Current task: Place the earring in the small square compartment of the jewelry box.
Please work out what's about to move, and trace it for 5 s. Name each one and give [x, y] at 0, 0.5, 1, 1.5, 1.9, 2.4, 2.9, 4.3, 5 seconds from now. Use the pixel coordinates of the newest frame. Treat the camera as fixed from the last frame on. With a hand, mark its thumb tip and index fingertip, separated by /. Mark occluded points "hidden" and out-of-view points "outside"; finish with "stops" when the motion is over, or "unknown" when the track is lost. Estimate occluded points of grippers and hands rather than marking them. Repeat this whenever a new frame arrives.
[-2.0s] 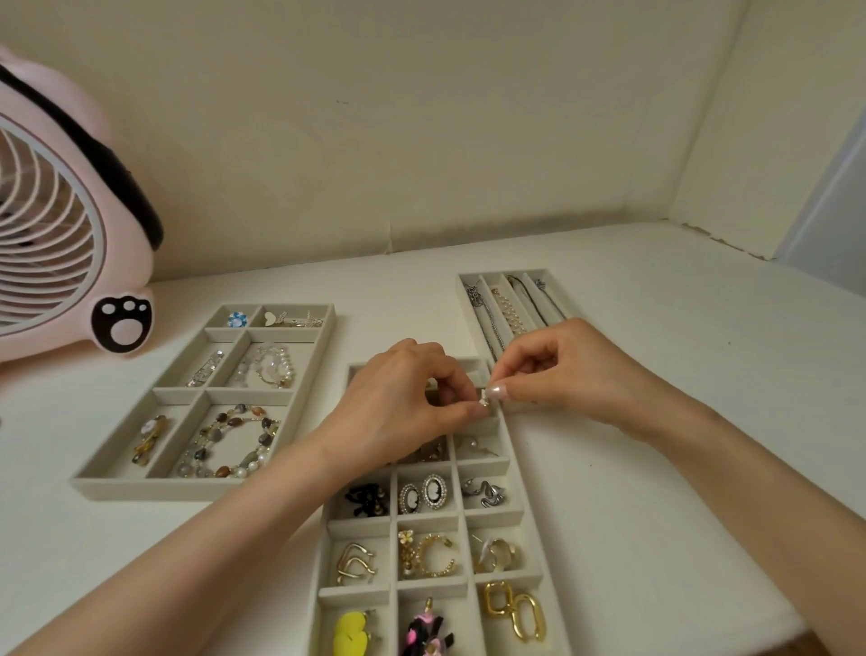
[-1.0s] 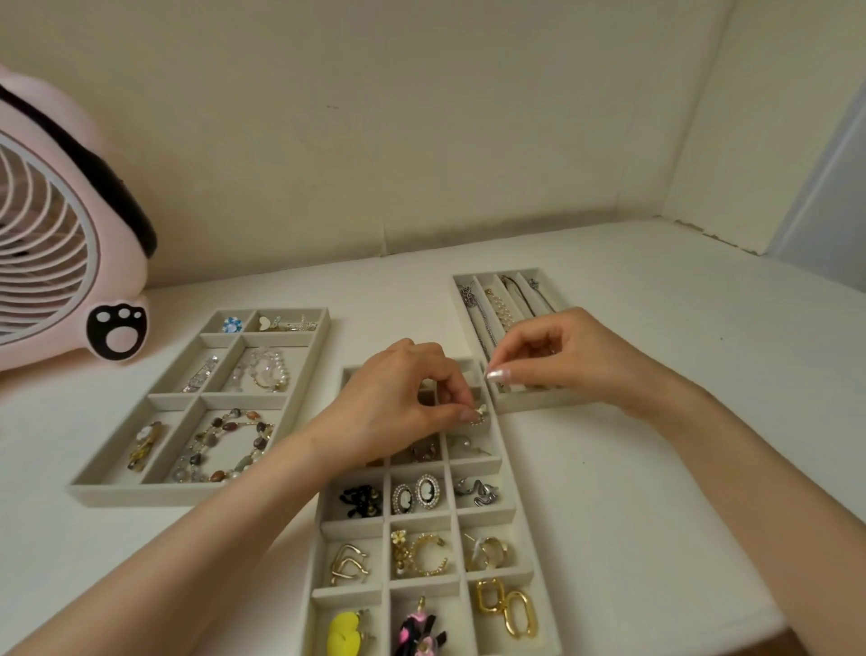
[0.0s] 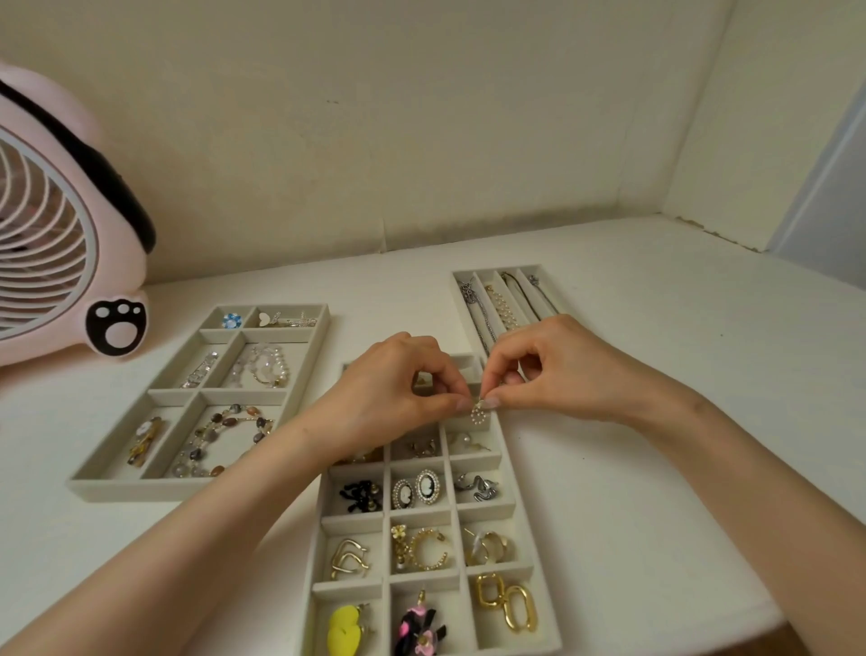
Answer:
left hand: [480, 402]/[475, 401] [473, 398]/[468, 397] [471, 396]/[469, 395] [439, 380]/[460, 387] [416, 403]/[462, 425] [391, 402]/[466, 423] [403, 413]/[466, 437] [416, 402]/[414, 400] [428, 440]/[423, 424]
right hand: [477, 406]/[479, 399] [474, 397]/[477, 394] [490, 345]/[495, 348] [503, 368]/[474, 379] [488, 412]/[465, 431] [453, 425]/[455, 421] [499, 417]/[469, 444] [417, 434]/[414, 433] [418, 426]/[425, 434]

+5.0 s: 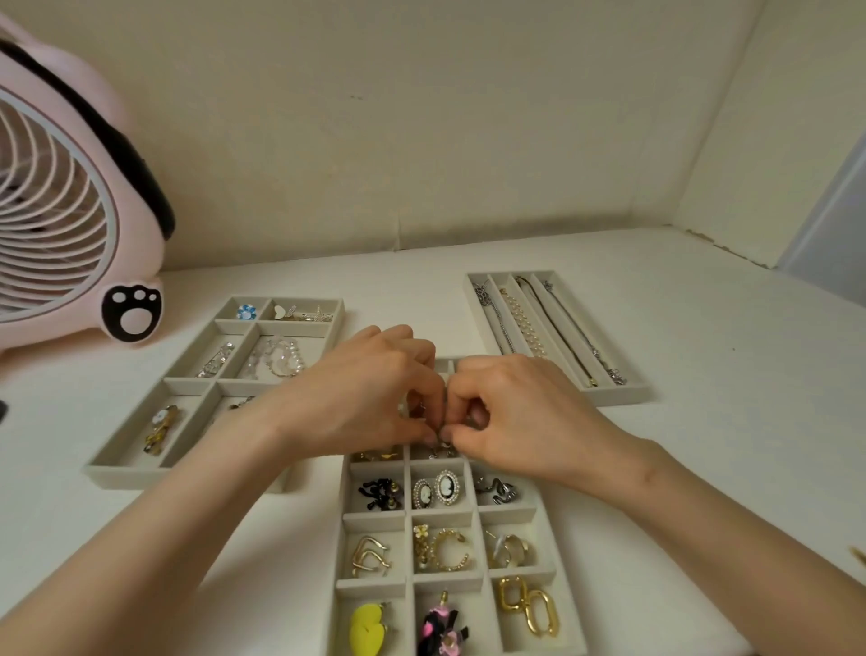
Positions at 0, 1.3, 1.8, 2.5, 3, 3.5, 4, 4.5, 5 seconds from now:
small crystal stud earring: [444, 448] [487, 392] [468, 414] [469, 383] [459, 394] [440, 450] stops
left hand: [448, 441]/[442, 424] [456, 449]/[454, 434] [450, 436]/[440, 426] [469, 390]/[456, 379] [455, 379]/[447, 367] [436, 344]/[434, 342] [438, 344]/[433, 344] [434, 344]/[430, 343] [434, 334]/[432, 332]
right hand: [439, 426]/[447, 435] [481, 385]/[496, 392] [456, 400]/[471, 407] [462, 372]/[464, 379] [455, 400]/[456, 392] [423, 425]/[427, 418] [432, 442]/[435, 435] [431, 444]/[440, 438] [433, 427]/[424, 434]

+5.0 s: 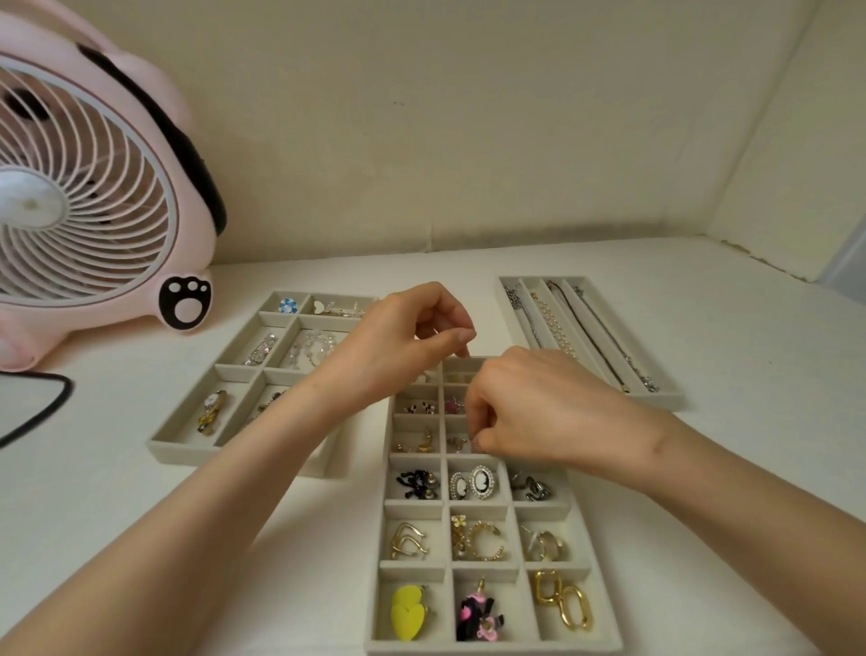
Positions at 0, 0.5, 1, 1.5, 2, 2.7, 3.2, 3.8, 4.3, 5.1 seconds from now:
small crystal stud earring: [475, 446] [488, 425] [485, 369] [474, 364] [463, 365] [476, 442] [478, 447] hidden hidden [477, 442]
small gold stud earring: [426, 442] [426, 442] [426, 442] [426, 442] [426, 442] [426, 442] [426, 442] [426, 442] [438, 417] [457, 376]
left hand: [473, 333]/[471, 331] [466, 370]/[473, 355] [477, 388]/[481, 360] [474, 353]/[468, 358] [469, 353]/[461, 359] [448, 335]/[448, 347] [442, 330]/[444, 342] [419, 337]/[401, 344] [399, 407]/[385, 400] [432, 421]/[445, 420]
right hand: [469, 423]/[460, 430] [475, 411]/[474, 422] [483, 360]/[474, 371] [480, 357]/[469, 360] [461, 363]/[471, 359] [466, 432]/[481, 438] [463, 419]/[475, 434] [407, 425]/[401, 426] [409, 431]/[406, 429] [452, 380]/[462, 372]

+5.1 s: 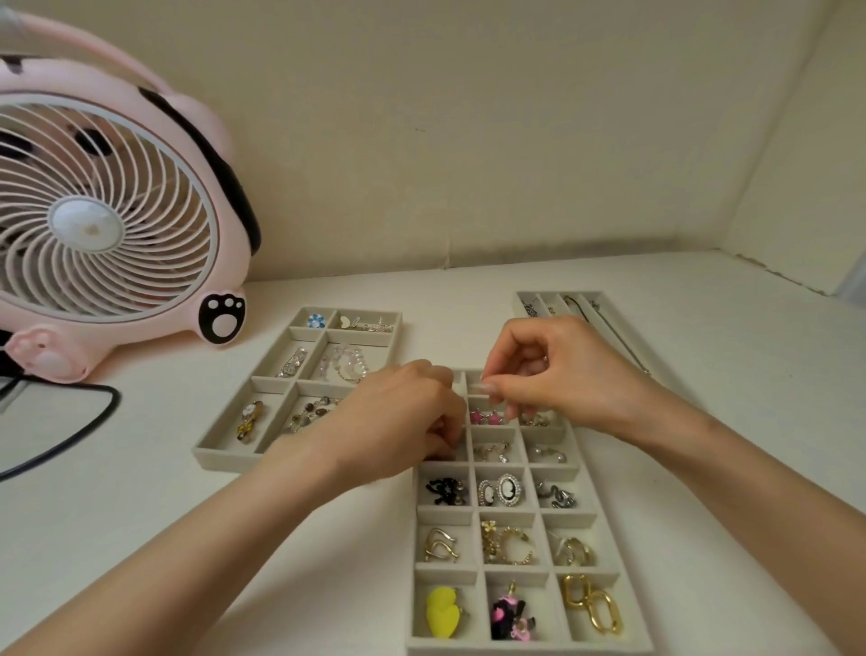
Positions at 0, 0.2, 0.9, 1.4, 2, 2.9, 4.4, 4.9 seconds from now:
small gold stud earring: [482, 387] [480, 385] [484, 389] [485, 392] [485, 395] [484, 406] [454, 438] [454, 452]
left hand: [458, 430]/[470, 429] [451, 415]/[457, 405] [457, 416]/[476, 422] [468, 430]/[477, 422] [451, 423]/[459, 422] [442, 392]/[455, 388] [423, 380]/[419, 391] [416, 358]/[419, 368]
right hand: [478, 391]/[487, 383] [484, 391]/[480, 380] [493, 391]/[483, 384] [492, 395]/[484, 388] [491, 400]/[481, 391] [485, 412]/[462, 383] [443, 432]/[450, 431] [444, 444]/[446, 449]

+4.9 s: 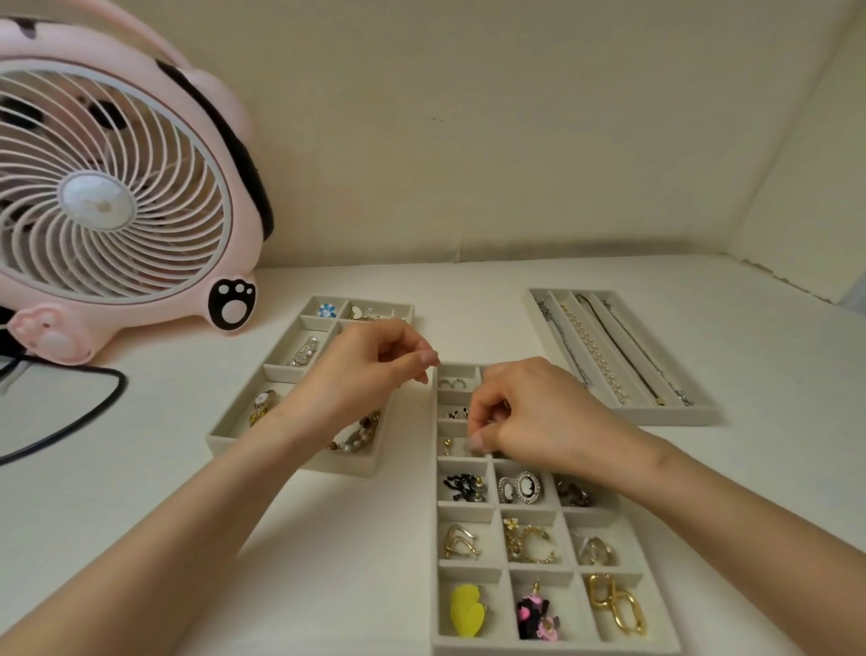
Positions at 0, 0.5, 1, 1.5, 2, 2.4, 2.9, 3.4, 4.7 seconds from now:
black bow earring: [472, 484] [472, 484] [472, 484] [475, 489] [479, 412] [461, 408] [479, 403] [503, 409] [515, 420]
left hand: [436, 351]/[439, 361] [437, 356]/[438, 363] [434, 360]/[434, 368] [446, 371]/[444, 383] [490, 421]/[477, 379] [479, 393]/[461, 371] [478, 397]/[471, 376] [490, 424]/[480, 402] [491, 474]/[488, 473]
right hand: [463, 439]/[466, 444] [465, 424]/[461, 430] [467, 436]/[475, 439] [453, 462]/[450, 466] [477, 401]/[473, 408] [474, 399]/[466, 379] [481, 392]/[475, 385] [506, 398]/[500, 389] [524, 411]/[520, 403]

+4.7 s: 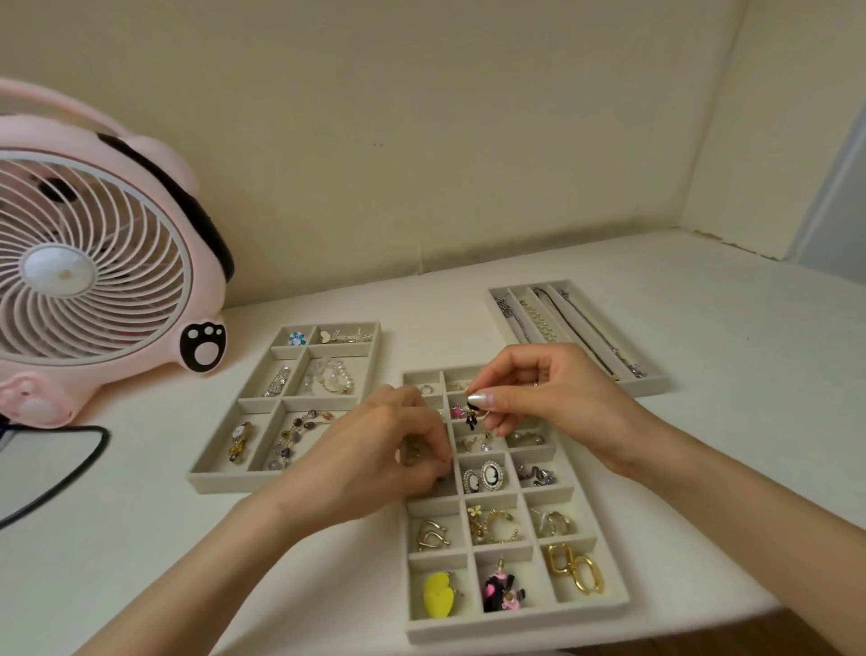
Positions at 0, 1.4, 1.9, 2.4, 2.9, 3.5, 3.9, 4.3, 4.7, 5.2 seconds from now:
black bow earring: [472, 415] [448, 437] [462, 440] [463, 444] [463, 445] [461, 446] [462, 446] [463, 447] stops
black bow earring: [437, 480] [424, 440] [420, 473] [437, 498] [423, 490] [419, 487] [424, 477] [425, 506] [424, 497] [417, 491]
left hand: [453, 468]/[451, 468] [440, 433]/[430, 415] [440, 460]/[440, 458] [448, 493]/[445, 479] [433, 478]/[431, 474] [440, 461]/[444, 454] [440, 460]/[437, 456] [441, 486]/[438, 483] [438, 474]/[435, 475] [431, 482]/[434, 476]
right hand: [475, 405]/[471, 399] [430, 437]/[433, 423] [450, 427]/[448, 417] [448, 427]/[446, 417] [447, 427]/[448, 420] [448, 430]/[446, 421] [447, 431]/[445, 423] [449, 432]/[446, 423] [452, 432]/[451, 424] [456, 432]/[454, 426]

